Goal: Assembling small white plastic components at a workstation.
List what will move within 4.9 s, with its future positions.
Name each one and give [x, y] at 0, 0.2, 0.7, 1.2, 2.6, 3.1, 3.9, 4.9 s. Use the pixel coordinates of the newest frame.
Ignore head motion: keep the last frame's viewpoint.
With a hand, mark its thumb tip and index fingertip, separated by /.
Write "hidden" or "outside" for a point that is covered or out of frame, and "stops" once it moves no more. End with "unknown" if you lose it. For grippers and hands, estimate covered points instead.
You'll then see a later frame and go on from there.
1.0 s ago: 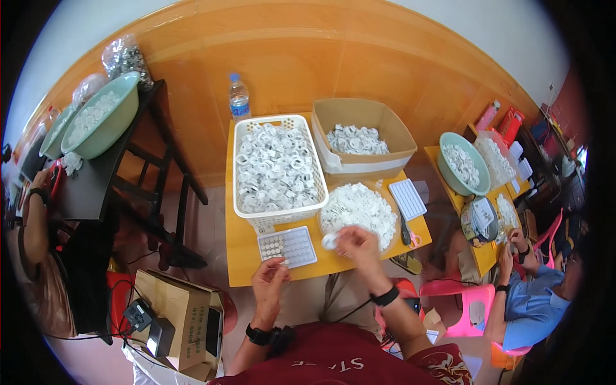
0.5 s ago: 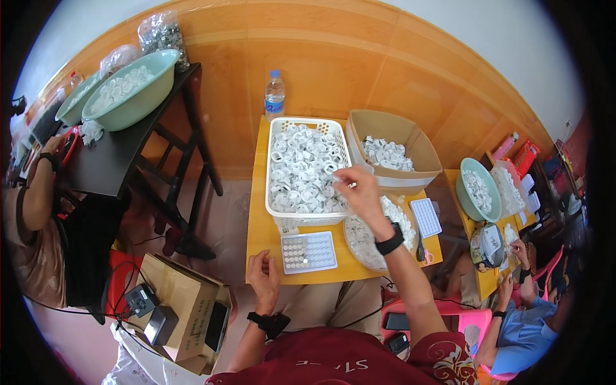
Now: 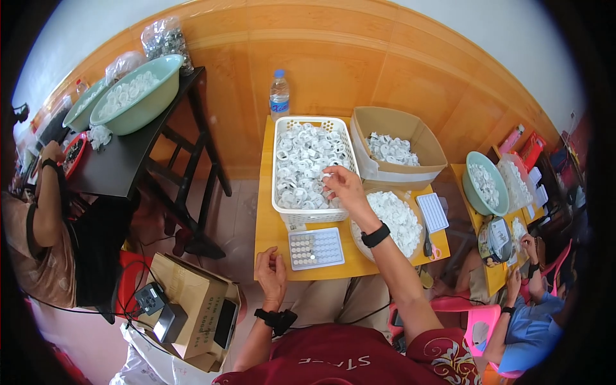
white round plastic housing: [326, 177] [330, 188] [329, 256] [310, 282] [310, 275] [313, 274] [291, 273] [300, 275]
left hand: [279, 257]/[276, 250] [277, 257]/[274, 251] [309, 266]/[308, 251] [305, 282]/[308, 272] [302, 275]/[309, 265] [305, 274]/[312, 265] [282, 272]/[289, 263] [291, 275]/[299, 266]
right hand: [324, 184]/[323, 178] [341, 187]/[332, 182] [338, 253]/[329, 248] [322, 277]/[321, 273] [320, 276]/[319, 272] [322, 277]/[321, 272] [321, 263]/[322, 258] [317, 270]/[320, 266]

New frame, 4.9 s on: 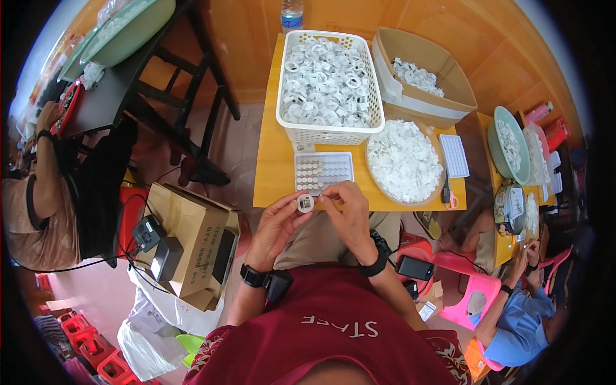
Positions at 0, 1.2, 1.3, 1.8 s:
white round plastic housing: [305, 203] [324, 210] [328, 209] [329, 209]
left hand: [294, 203]/[304, 192] [317, 207]/[324, 198] [321, 208]/[329, 198] [321, 206]/[330, 198]
right hand: [325, 199]/[328, 195] [331, 210]/[331, 206] [335, 210]/[336, 206] [338, 209]/[338, 206]

